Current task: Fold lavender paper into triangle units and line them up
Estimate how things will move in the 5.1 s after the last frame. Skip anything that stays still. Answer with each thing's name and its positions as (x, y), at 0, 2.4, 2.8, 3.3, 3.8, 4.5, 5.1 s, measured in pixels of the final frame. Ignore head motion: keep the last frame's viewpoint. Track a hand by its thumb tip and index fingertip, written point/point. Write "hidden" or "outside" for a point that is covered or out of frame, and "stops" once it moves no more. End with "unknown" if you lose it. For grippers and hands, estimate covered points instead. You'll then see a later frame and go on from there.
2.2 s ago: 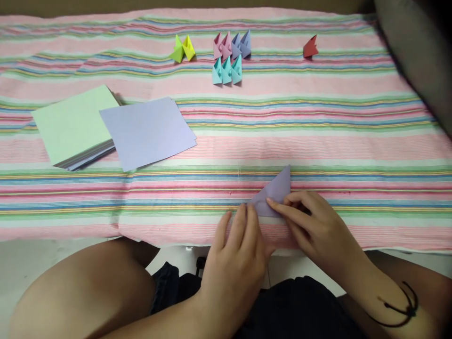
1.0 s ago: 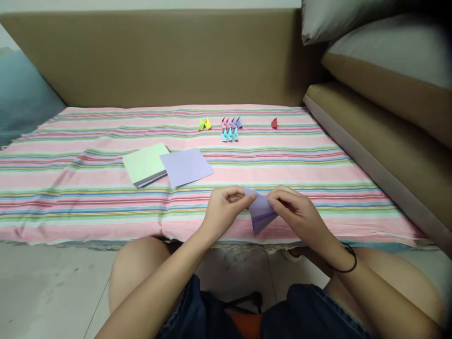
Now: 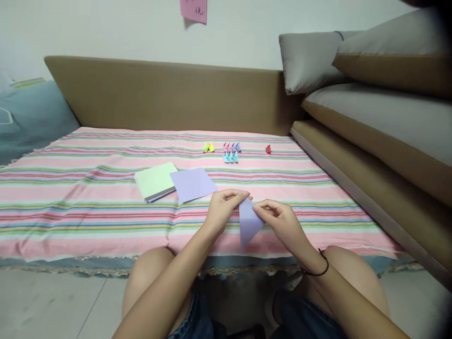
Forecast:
folded lavender paper: (249, 219) (261, 203) (253, 200) (265, 205) (258, 205) (265, 196) (270, 195)
left hand: (250, 192)/(251, 197) (158, 241)/(158, 238) (252, 186)/(255, 189) (235, 185)/(235, 191) (252, 193)/(250, 197) (248, 185)/(246, 189) (246, 182)/(248, 195)
right hand: (254, 208)/(253, 212) (266, 193)/(262, 198) (255, 189)/(251, 194) (264, 195)/(264, 200) (264, 196)/(262, 202) (269, 186)/(269, 193) (274, 183)/(274, 191)

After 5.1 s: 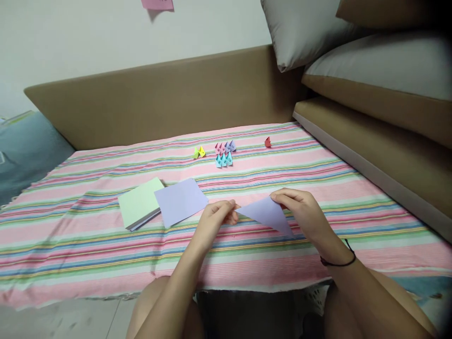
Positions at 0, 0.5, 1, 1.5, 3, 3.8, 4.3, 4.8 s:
folded lavender paper: (268, 214) (256, 231) (251, 219) (248, 226) (247, 220) (258, 200) (264, 189) (264, 195)
left hand: (235, 200)/(240, 215) (253, 217)/(250, 226) (247, 210)/(245, 217) (245, 211)/(243, 218) (250, 217)/(239, 219) (251, 194)/(246, 204) (269, 208)/(256, 217) (261, 206)/(255, 219)
right hand: (273, 195)/(273, 205) (259, 212)/(259, 220) (259, 208)/(259, 211) (255, 219)/(254, 214) (248, 229)/(253, 224) (264, 202)/(265, 208) (267, 193)/(272, 204) (266, 195)/(265, 203)

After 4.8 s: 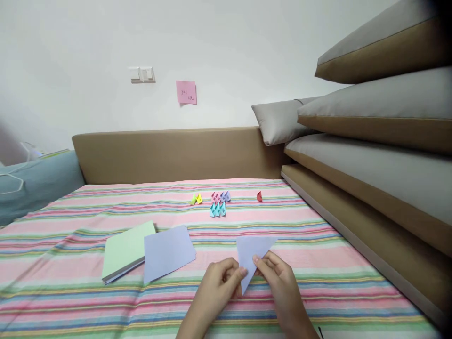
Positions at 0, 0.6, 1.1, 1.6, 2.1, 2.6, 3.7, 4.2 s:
folded lavender paper: (251, 254) (238, 264) (242, 267) (246, 268) (255, 263) (245, 261) (249, 279) (250, 292)
left hand: (248, 266)/(243, 282) (235, 251)/(235, 264) (240, 256)/(241, 258) (242, 259)/(246, 257) (254, 267)/(237, 240) (248, 269)/(244, 242) (247, 267)/(243, 260) (248, 265)/(245, 265)
right hand: (252, 255)/(253, 264) (240, 264)/(242, 268) (249, 265)/(247, 258) (250, 266)/(250, 263) (251, 265)/(249, 251) (252, 263)/(246, 263) (252, 277)/(249, 248) (249, 267)/(250, 273)

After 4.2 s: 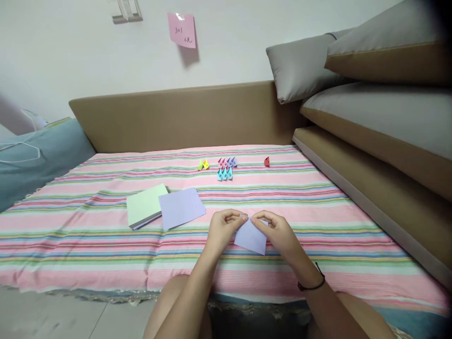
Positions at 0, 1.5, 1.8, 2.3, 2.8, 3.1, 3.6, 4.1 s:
folded lavender paper: (251, 236) (257, 238) (256, 238) (259, 240) (254, 234) (255, 223) (265, 214) (245, 254)
left hand: (251, 216)/(247, 217) (255, 220)/(253, 223) (254, 220)/(254, 223) (256, 222)/(257, 225) (259, 222)/(252, 220) (257, 222)/(247, 218) (257, 226)/(249, 216) (249, 241)/(244, 233)
right hand: (251, 218)/(252, 223) (255, 215)/(255, 218) (252, 219)/(253, 218) (258, 216)/(260, 223) (257, 213)/(258, 216) (266, 208)/(265, 210) (278, 201)/(276, 203) (244, 242)/(245, 232)

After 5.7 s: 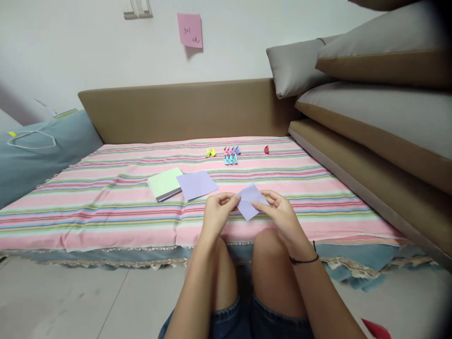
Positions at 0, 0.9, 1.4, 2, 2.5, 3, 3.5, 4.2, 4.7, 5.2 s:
folded lavender paper: (250, 202) (249, 202) (254, 200) (247, 209) (252, 196) (245, 212) (248, 205) (228, 200) (241, 195) (240, 198)
left hand: (243, 196)/(241, 197) (243, 189)/(242, 191) (247, 201)/(247, 205) (237, 195)/(237, 197) (243, 197)/(241, 196) (241, 198)/(238, 192) (233, 191)/(233, 190) (223, 187)/(224, 193) (237, 205)/(239, 189) (234, 200)/(236, 194)
right hand: (253, 202)/(256, 194) (245, 202)/(245, 202) (250, 198)/(251, 198) (243, 212)/(244, 210) (250, 196)/(253, 194) (246, 195)/(246, 199) (251, 191)/(253, 193) (248, 193)/(247, 198) (247, 196)/(249, 189) (245, 205)/(244, 193)

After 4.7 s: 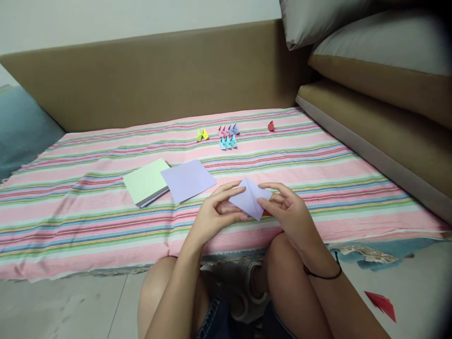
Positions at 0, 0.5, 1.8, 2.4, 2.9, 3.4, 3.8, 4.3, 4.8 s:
folded lavender paper: (251, 199) (249, 203) (254, 212) (257, 215) (258, 216) (258, 219) (259, 220) (257, 216) (254, 213)
left hand: (247, 215)/(247, 191) (241, 208)/(243, 197) (250, 202)/(248, 193) (249, 200)/(248, 199) (250, 204)/(248, 201) (249, 203)/(248, 203) (250, 204)/(250, 204) (245, 199)/(245, 200) (241, 198)/(240, 198)
right hand: (258, 200)/(259, 187) (259, 216)/(254, 196) (258, 205)/(257, 201) (256, 204)/(263, 189) (258, 206)/(264, 188) (256, 208)/(262, 190) (255, 208)/(262, 190) (258, 203)/(259, 197) (250, 208)/(249, 209)

